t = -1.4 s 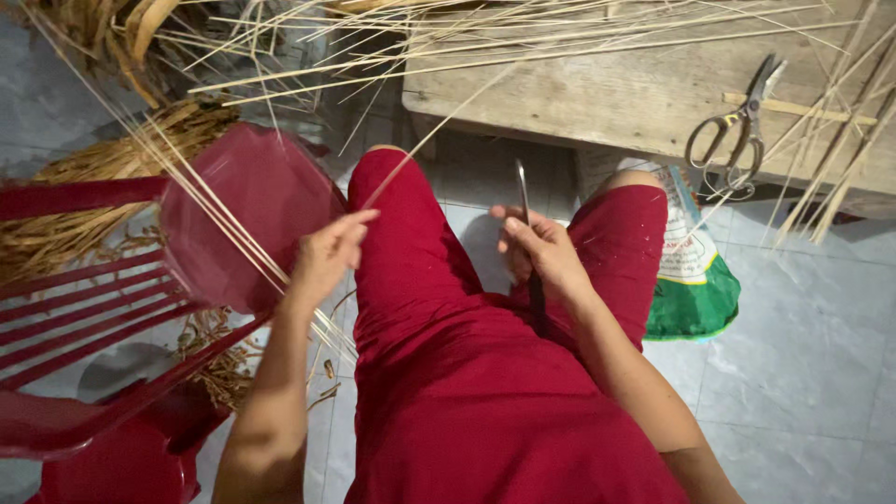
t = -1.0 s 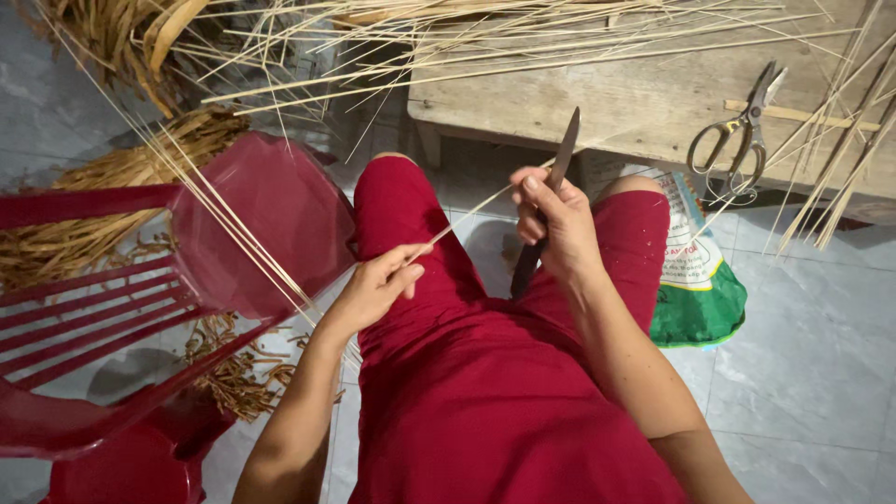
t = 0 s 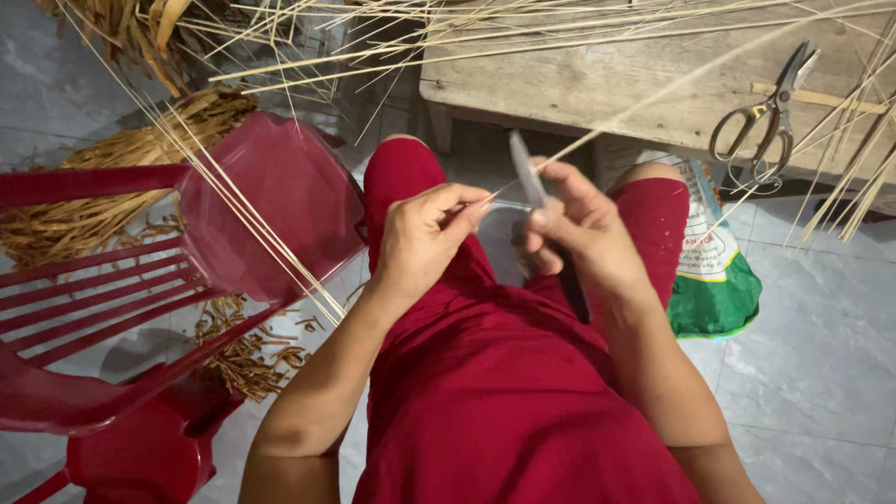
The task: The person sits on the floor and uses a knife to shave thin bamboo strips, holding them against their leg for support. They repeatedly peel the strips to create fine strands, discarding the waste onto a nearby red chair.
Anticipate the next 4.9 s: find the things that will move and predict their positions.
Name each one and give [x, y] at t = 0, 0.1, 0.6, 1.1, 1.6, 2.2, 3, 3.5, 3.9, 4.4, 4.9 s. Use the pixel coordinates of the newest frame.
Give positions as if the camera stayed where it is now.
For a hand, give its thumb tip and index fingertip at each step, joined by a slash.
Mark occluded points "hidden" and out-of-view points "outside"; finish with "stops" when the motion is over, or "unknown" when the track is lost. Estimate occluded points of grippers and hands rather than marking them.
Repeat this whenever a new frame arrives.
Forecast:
black-handled knife: [547, 224] [537, 234] [552, 223] [538, 231] [598, 204] [599, 203] [623, 194] [583, 205] [603, 205] [617, 193] [647, 171]
thin bamboo strip: [637, 108] [640, 114] [611, 135] [603, 133] [563, 168] [530, 182] [538, 181] [542, 171] [558, 167] [575, 157] [556, 166]
left hand: [482, 205]/[486, 195] [487, 207]/[489, 201] [476, 233]/[479, 219] [462, 234]/[475, 220] [380, 258]/[395, 243] [400, 247]/[423, 234] [432, 240]/[451, 228] [455, 236]/[474, 203] [503, 201]/[517, 197] [480, 224]/[497, 207] [478, 213]/[495, 210]
right hand: [535, 215]/[530, 165] [519, 226]/[513, 181] [540, 212]/[533, 188] [523, 219]/[519, 193] [585, 176]/[580, 152] [588, 173]/[579, 150] [615, 166]/[611, 143] [569, 178]/[564, 159] [590, 177]/[584, 157] [606, 163]/[603, 139] [637, 141]/[628, 118]

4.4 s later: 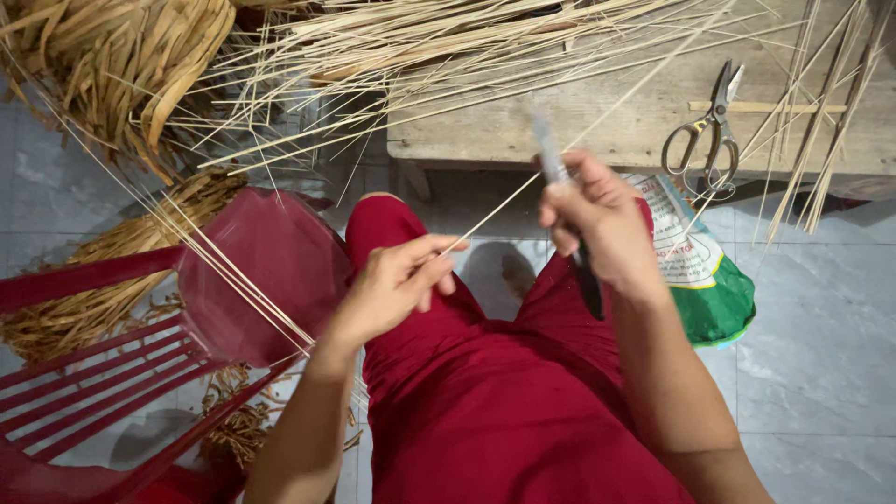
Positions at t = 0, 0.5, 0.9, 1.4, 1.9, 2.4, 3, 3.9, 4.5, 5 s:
black-handled knife: [567, 214] [592, 191] [614, 171] [652, 153] [532, 251] [544, 240] [563, 202] [529, 245] [520, 235] [630, 210]
thin bamboo strip: [524, 188] [508, 198] [437, 254] [387, 278] [389, 190] [433, 178] [495, 197] [504, 186] [493, 178] [462, 194]
left hand: [448, 259]/[462, 241] [444, 249]/[461, 244] [393, 289]/[411, 278] [353, 310]/[371, 299] [377, 208]/[378, 200] [421, 199]/[427, 193] [449, 237]/[451, 231] [464, 223]/[474, 209] [452, 215]/[454, 212] [439, 217]/[445, 213]
right hand: [552, 189]/[546, 168] [576, 166]/[566, 147] [600, 139]/[591, 117] [644, 114]/[636, 91] [510, 237]/[499, 195] [520, 222]/[507, 175] [547, 180]/[534, 156] [520, 220]/[502, 179] [497, 213]/[484, 187] [631, 140]/[625, 103]

